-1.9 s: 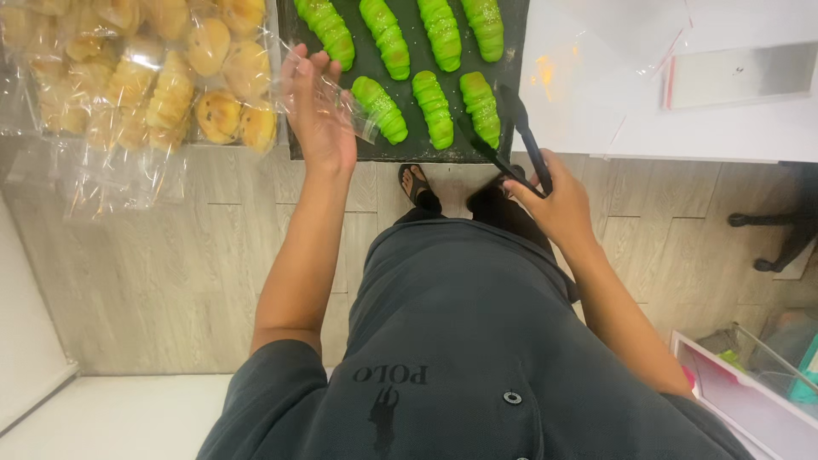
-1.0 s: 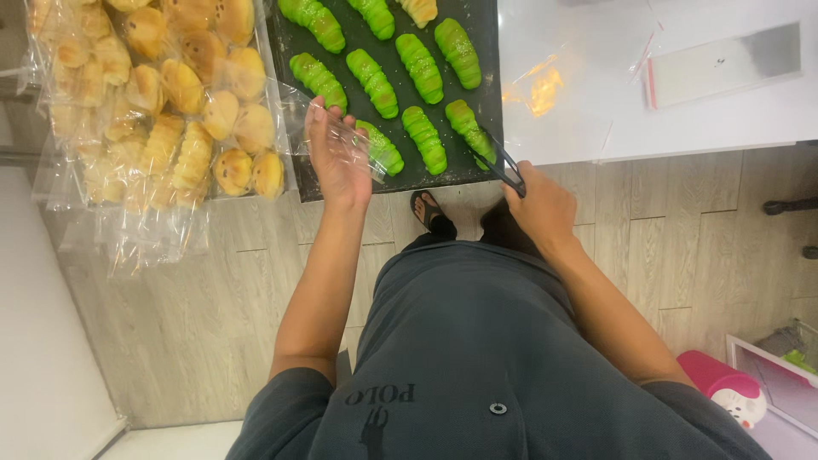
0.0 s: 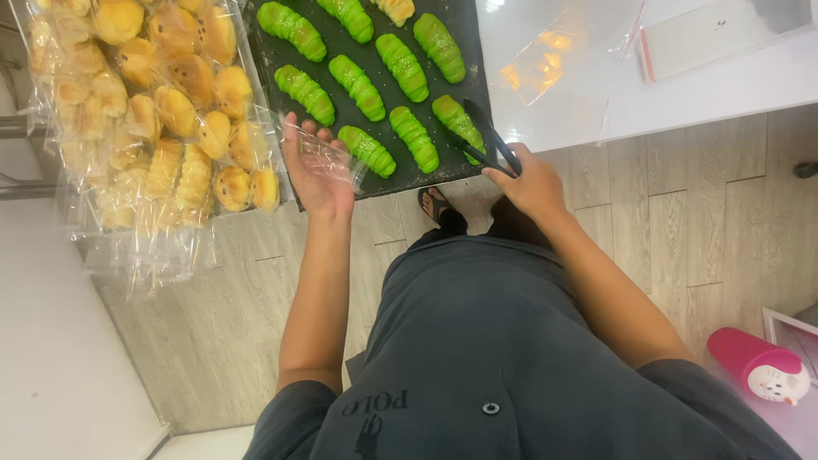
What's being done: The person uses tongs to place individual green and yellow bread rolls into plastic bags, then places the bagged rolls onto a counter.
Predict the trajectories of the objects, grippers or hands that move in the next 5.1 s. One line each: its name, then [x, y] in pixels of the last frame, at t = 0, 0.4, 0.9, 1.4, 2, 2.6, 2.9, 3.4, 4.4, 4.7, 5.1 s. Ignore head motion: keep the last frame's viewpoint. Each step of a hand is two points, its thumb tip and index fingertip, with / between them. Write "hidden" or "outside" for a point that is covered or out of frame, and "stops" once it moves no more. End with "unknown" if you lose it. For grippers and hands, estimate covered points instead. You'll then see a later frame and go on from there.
black tongs: [486, 138] [491, 139] [481, 152] [484, 176] [503, 153] [532, 140] [541, 127] [597, 127] [526, 83] [542, 102] [684, 109]
green bread roll: [458, 126] [458, 126] [443, 138] [436, 154] [454, 136] [430, 84] [442, 75] [397, 71] hidden hidden [163, 20]
clear plastic bag: [317, 151] [318, 145] [323, 151] [341, 107] [426, 88] [428, 81] [453, 83] [399, 97] hidden hidden [168, 25]
left hand: [291, 132]/[293, 119] [298, 129]/[303, 114] [301, 133]/[307, 116] [330, 82]/[341, 70] [448, 80]/[442, 54] [472, 78]/[442, 59] [515, 86]/[490, 85] [409, 83]/[423, 81] unknown
right hand: [487, 172]/[504, 154] [506, 156]/[513, 152] [494, 172]/[499, 163] [502, 194]/[501, 202] [521, 175]/[502, 173] [565, 160]/[542, 159] [570, 146]/[550, 142] [631, 138]/[602, 152] [549, 92]/[515, 107] [563, 111]/[529, 130] [698, 139]/[661, 140]

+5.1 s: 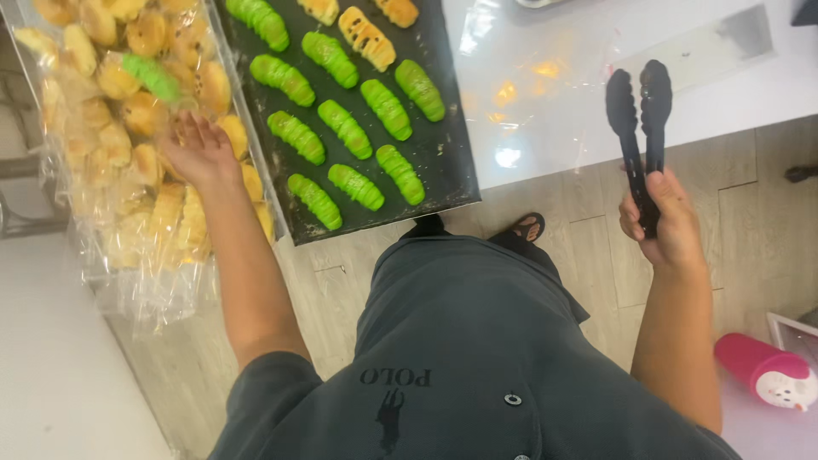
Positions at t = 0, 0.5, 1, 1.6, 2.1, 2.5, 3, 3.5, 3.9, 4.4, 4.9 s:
black tongs: [642, 143] [765, 227] [749, 213] [759, 113] outside outside outside outside outside outside outside
clear plastic bag: hidden hidden [617, 84] [673, 44] outside outside [792, 232] outside outside outside outside
left hand: [167, 129]/[172, 123] [539, 172]/[548, 124] [613, 108]/[611, 111] [649, 57]/[652, 48] outside outside/[815, 86] [793, 244]/[776, 222] outside outside outside outside
right hand: [654, 172]/[625, 170] [767, 258]/[743, 249] [761, 248]/[747, 228] [775, 155]/[762, 135] outside outside outside outside outside outside outside

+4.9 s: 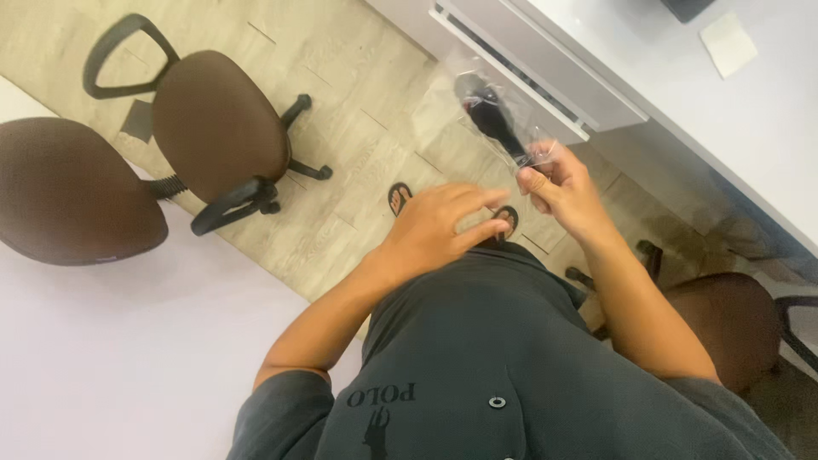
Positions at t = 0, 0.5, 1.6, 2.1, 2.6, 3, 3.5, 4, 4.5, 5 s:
black tongs: [504, 133] [310, 136] outside outside outside outside outside [488, 32] outside outside
clear plastic bag: [492, 112] [269, 108] outside outside outside outside outside outside outside outside
left hand: [505, 228]/[511, 192] [252, 85]/[260, 72] outside outside outside outside outside outside outside outside
right hand: [521, 169]/[524, 152] [332, 173]/[339, 166] outside outside outside outside outside [472, 63]/[483, 65] [432, 29]/[447, 28] outside

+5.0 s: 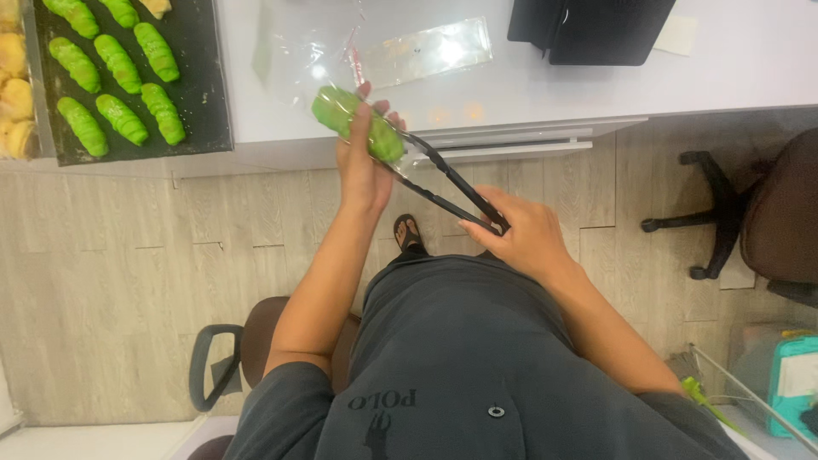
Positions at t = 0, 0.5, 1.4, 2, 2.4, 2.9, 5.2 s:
black tongs: [445, 189] [550, 149] [489, 177] [369, 137] [340, 86] [402, 76] [212, 53]
green bread roll: [357, 123] [444, 100] [330, 148] [193, 96] [196, 111] outside [221, 110]
clear plastic bag: [343, 109] [470, 116] [344, 169] [192, 114] [186, 120] outside [222, 128]
left hand: [362, 106]/[365, 89] [515, 113]/[501, 100] [336, 145]/[352, 137] [203, 115]/[221, 116] [185, 112]/[208, 120] outside outside
right hand: [462, 224]/[471, 194] [573, 181]/[571, 153] [517, 193]/[508, 164] [384, 157]/[387, 139] [364, 97]/[367, 99] [425, 88]/[422, 109] [217, 95]/[227, 78]

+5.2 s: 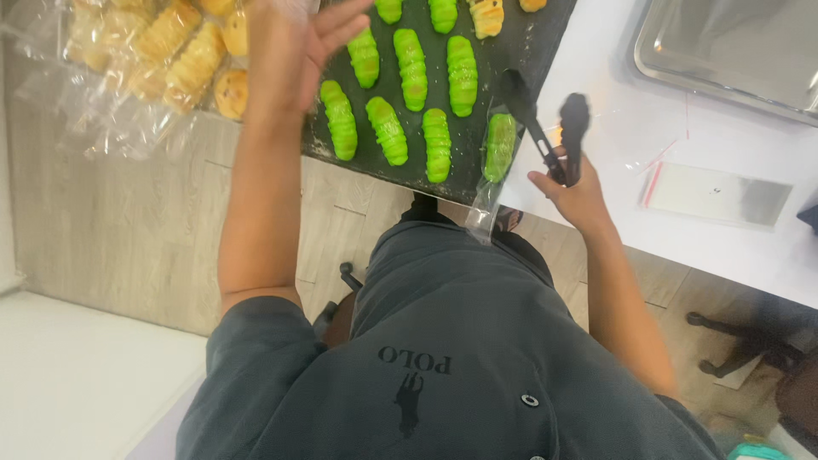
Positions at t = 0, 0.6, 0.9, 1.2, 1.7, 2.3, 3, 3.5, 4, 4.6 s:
black tongs: [552, 130] [626, 165] [624, 211] [679, 258] [779, 349] [770, 321] [702, 369] [722, 446] outside outside
green bread roll: hidden [467, 159] [464, 151] [465, 177] [464, 185] stops
clear plastic bag: hidden [468, 175] [466, 170] [463, 195] [460, 206] stops
clear plastic bag: hidden hidden hidden hidden hidden [650, 140] [675, 381] [697, 407] outside outside
left hand: outside [465, 207]/[465, 208] [476, 194]/[464, 196] [474, 224]/[446, 205] [508, 280]/[515, 278] [624, 161]/[615, 156] [695, 422]/[665, 356] outside/[691, 415] outside outside
right hand: [533, 173]/[552, 160] [582, 215]/[591, 209] [579, 251]/[589, 251] [618, 276]/[632, 286] [782, 388]/[723, 348] [779, 349]/[754, 347] [692, 407]/[690, 378] outside/[723, 454] outside outside

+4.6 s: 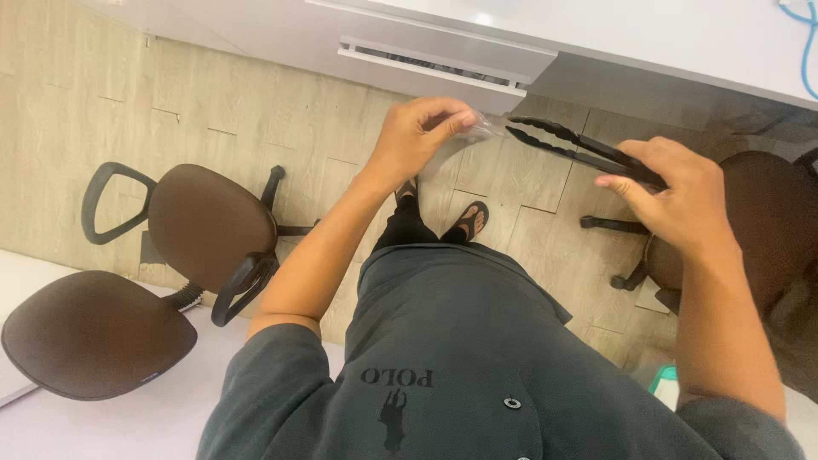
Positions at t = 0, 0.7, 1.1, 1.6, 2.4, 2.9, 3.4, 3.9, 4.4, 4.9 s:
black tongs: [582, 149] [465, 101] [418, 105] [398, 55] outside [473, 11] outside outside outside outside
clear plastic bag: [470, 134] [400, 112] [360, 106] [333, 58] [389, 28] [401, 32] outside outside outside outside
left hand: [473, 119]/[477, 121] [384, 97]/[399, 56] [352, 95]/[365, 54] [311, 37]/[312, 6] [388, 12]/outside [391, 17]/outside outside outside outside outside
right hand: [598, 181]/[618, 153] [487, 122]/[508, 100] [428, 123]/[448, 105] [412, 78]/[432, 53] [537, 3]/outside [502, 16]/[513, 1] outside outside outside outside

